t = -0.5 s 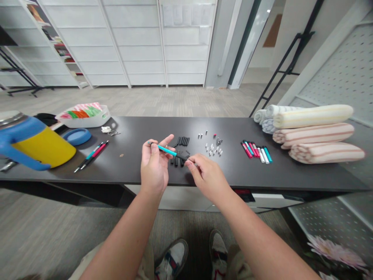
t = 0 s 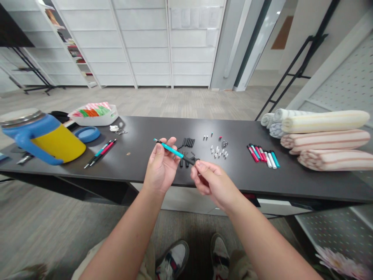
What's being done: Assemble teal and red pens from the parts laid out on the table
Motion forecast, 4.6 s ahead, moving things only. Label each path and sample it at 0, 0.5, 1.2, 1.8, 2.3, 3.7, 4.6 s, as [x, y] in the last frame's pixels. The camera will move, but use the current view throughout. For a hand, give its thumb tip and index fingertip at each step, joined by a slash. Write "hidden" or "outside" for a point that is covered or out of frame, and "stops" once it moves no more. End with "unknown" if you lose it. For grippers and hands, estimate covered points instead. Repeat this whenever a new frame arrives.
teal pen with black grip: [175, 152] [174, 148] [135, 147] [113, 146] [118, 147] [110, 154] [110, 154]
red pen barrel: [253, 153] [253, 153] [253, 153] [251, 152] [251, 152] [187, 160] [194, 165]
white ink refill: hidden hidden hidden hidden hidden [166, 141] [197, 153]
left hand: [160, 143]/[164, 141] [177, 144]/[175, 146] unknown
right hand: [195, 161]/[193, 178] [189, 171]/[187, 178] [210, 157]/[208, 161] [247, 151]/[249, 154] [253, 159]/[257, 162] [196, 169]/[197, 168] [204, 166]/[195, 155]

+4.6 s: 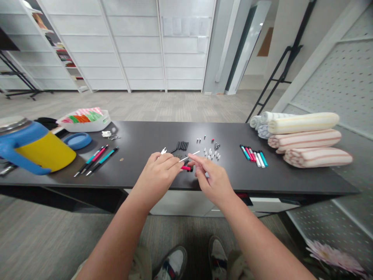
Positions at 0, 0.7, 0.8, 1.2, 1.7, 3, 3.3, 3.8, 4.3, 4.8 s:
red pen barrel: [186, 168] [198, 181] [196, 178] [167, 154] [173, 160] [187, 175] stops
white ink refill: [190, 156] [197, 167] [204, 161] [245, 145] [228, 148] [253, 138] [229, 148] [225, 151] [220, 151] [215, 154]
left hand: [181, 171]/[185, 165] [192, 183]/[198, 180] [191, 180]/[197, 177] [168, 159]/[172, 155] [177, 160]/[175, 166] [192, 177]/[182, 179] stops
right hand: [197, 168]/[188, 158] [201, 165]/[196, 162] [205, 162]/[201, 159] [238, 143]/[228, 147] [221, 149]/[215, 148] [244, 144]/[237, 145] [219, 157]/[223, 155] [219, 158]/[223, 159] [215, 154]/[214, 155] [212, 156]/[213, 158]

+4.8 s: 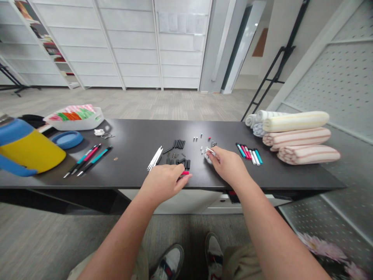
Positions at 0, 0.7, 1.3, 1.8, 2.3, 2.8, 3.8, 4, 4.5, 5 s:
red pen barrel: [185, 173] [184, 172] [184, 174] [179, 164] stops
white ink refill: [212, 152] [205, 162] [197, 165] [198, 162] [193, 165] [194, 165] [200, 158] [202, 161] [195, 166] [188, 168]
small white clicker piece: [206, 156] [200, 162] [189, 170] [186, 163] [185, 170] hidden hidden hidden hidden hidden
left hand: [189, 176]/[179, 176] [186, 174]/[180, 173] [184, 174]/[189, 165] [181, 166]/[178, 161] [177, 165]/[175, 169] [180, 167]/[177, 171] [181, 164]/[179, 168] stops
right hand: [209, 155]/[210, 156] [201, 164]/[202, 163] [187, 172]/[193, 177] [188, 170]/[190, 173] [188, 175]/[189, 177] [188, 173]/[190, 176] [201, 158]/[198, 161] [206, 159]/[202, 160] [195, 167]/[189, 166] [191, 172]/[188, 171]

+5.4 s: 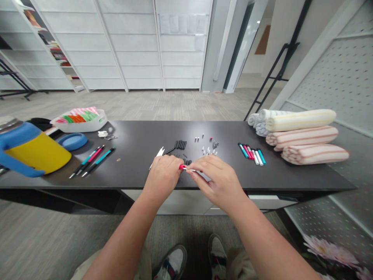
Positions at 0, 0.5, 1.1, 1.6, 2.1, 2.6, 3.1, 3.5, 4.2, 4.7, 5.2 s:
red pen barrel: [182, 167] [182, 167] [160, 156] [148, 149] [162, 152] [163, 151] [165, 148] [179, 161] [180, 159] [185, 163] [185, 163]
white ink refill: [190, 170] [189, 170] [163, 150] [155, 141] [171, 150] [172, 149] [174, 144] [185, 157] [190, 156] [193, 161] [193, 162]
black pen grip section: hidden hidden hidden hidden hidden [190, 164] [194, 161] [198, 154] [210, 158] [209, 165] [209, 164]
left hand: [181, 165]/[180, 170] [181, 166]/[181, 170] [166, 154]/[169, 158] [159, 149]/[157, 151] [166, 153]/[164, 154] [166, 153]/[164, 154] [173, 147]/[172, 148] [192, 159]/[190, 161] [182, 161]/[184, 162] [186, 165]/[188, 165] [186, 165]/[188, 167]
right hand: [191, 172]/[187, 172] [191, 172]/[187, 172] [194, 167]/[196, 157] [186, 168]/[187, 160] [187, 167]/[188, 162] [189, 166]/[189, 163] [193, 163]/[190, 161] [197, 159]/[194, 161] [194, 161]/[195, 157] [195, 162]/[192, 162] [195, 162]/[192, 165]

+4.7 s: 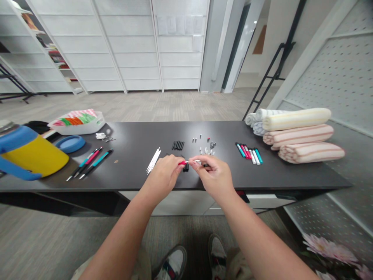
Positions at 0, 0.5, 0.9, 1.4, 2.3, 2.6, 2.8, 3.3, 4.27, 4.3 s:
red pen barrel: [182, 163] [182, 164] [182, 164] [183, 164] [174, 157] [175, 157] stops
white ink refill: [190, 162] [190, 162] [190, 162] [190, 163] [182, 154] [183, 156] [183, 156] [185, 156] stops
black pen grip section: [206, 166] [206, 165] [205, 165] [205, 168] [201, 154] [200, 155] stops
left hand: [183, 165]/[185, 166] [183, 166]/[185, 167] [183, 166]/[185, 167] [183, 167]/[185, 168] [174, 159]/[176, 158] [174, 160]/[176, 159] stops
right hand: [191, 163]/[189, 163] [191, 163]/[188, 166] [193, 162]/[190, 164] [189, 165]/[186, 165] [201, 156]/[199, 155] [199, 159]/[197, 156] [199, 159]/[197, 155] [198, 160]/[196, 157] stops

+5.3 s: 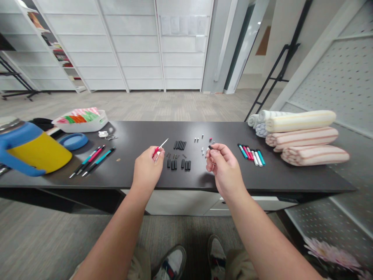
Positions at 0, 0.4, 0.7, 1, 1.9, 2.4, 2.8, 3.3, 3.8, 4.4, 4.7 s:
red pen barrel: [156, 152] [160, 154] [162, 153] [163, 149] [178, 156] [180, 157] [180, 157] [184, 160] [179, 157] stops
white ink refill: [163, 144] [169, 150] [170, 150] [171, 143] [187, 155] stops
black pen grip section: [211, 148] [209, 149] [208, 148] hidden hidden hidden hidden hidden hidden [205, 154] [203, 156]
small metal spring: hidden hidden hidden hidden [197, 153] [197, 154] [197, 155] [191, 159] stops
left hand: [163, 153]/[163, 154] [167, 154]/[163, 159] [166, 154]/[163, 158] [169, 151]/[168, 154] [182, 158]/[183, 157] [182, 158]/[180, 160] [182, 158]/[180, 160] [184, 161]/[182, 162] [182, 158]/[182, 158] stops
right hand: [211, 151]/[213, 149] [209, 151]/[211, 150] [209, 152]/[207, 147] [203, 155]/[198, 153] [201, 154]/[199, 156] [201, 155]/[200, 157] [201, 155]/[200, 157] [196, 158]/[195, 161] unknown

